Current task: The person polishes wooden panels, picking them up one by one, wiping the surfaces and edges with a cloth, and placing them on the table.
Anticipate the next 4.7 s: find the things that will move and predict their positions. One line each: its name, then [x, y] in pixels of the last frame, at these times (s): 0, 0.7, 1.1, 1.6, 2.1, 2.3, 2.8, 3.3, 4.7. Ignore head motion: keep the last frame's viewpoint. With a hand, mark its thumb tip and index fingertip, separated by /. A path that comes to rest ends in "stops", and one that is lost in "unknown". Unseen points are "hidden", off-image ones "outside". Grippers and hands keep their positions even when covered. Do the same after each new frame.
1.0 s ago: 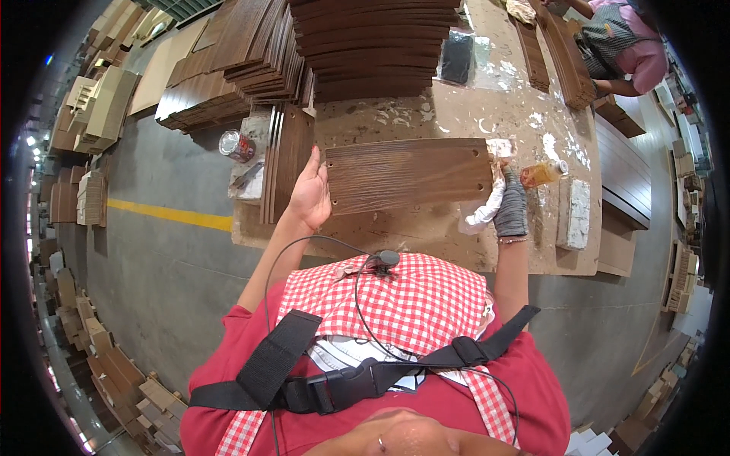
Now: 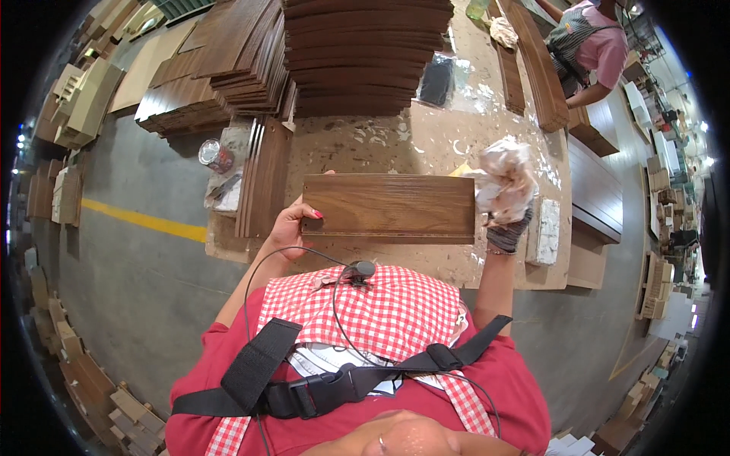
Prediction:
brown wooden panel: [389, 207] [367, 202] [366, 211] [352, 180] [366, 181] [372, 183] [399, 183] [401, 196] [371, 236]
white polishing cloth: [505, 179] [390, 167] [343, 185] [411, 144] [401, 167] [453, 160] [485, 164] [363, 190] [493, 229]
left hand: [314, 215]/[328, 186] [325, 203]/[332, 194] [321, 207]/[330, 196] [300, 179]/[308, 172] [296, 182]/[315, 178] [302, 184]/[318, 182] [323, 180]/[329, 177] [339, 209]/[338, 196] [310, 234]/[313, 232]
right hand: [496, 180]/[511, 170] [404, 180]/[406, 160] [350, 190]/[349, 170] [412, 172]/[414, 156] [401, 189]/[396, 173] [449, 172]/[452, 161] [480, 185]/[486, 173] [374, 189]/[371, 167] [335, 170]/[323, 155]

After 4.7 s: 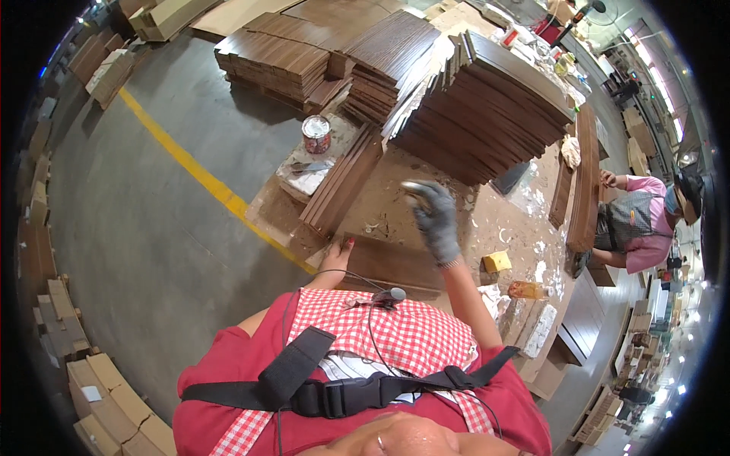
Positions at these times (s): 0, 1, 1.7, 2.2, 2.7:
small metal scraper blade: [411, 188] [338, 145] [434, 237] [421, 239] [411, 241]
left hand: [345, 240]/[345, 240] [322, 230]/[324, 232] [345, 158]/[341, 147] [398, 240]/[408, 227] [394, 247]/[402, 234]
right hand: [412, 201]/[410, 185] [352, 161]/[345, 146] [437, 251]/[439, 244] [426, 251]/[428, 247] [414, 256]/[418, 253]

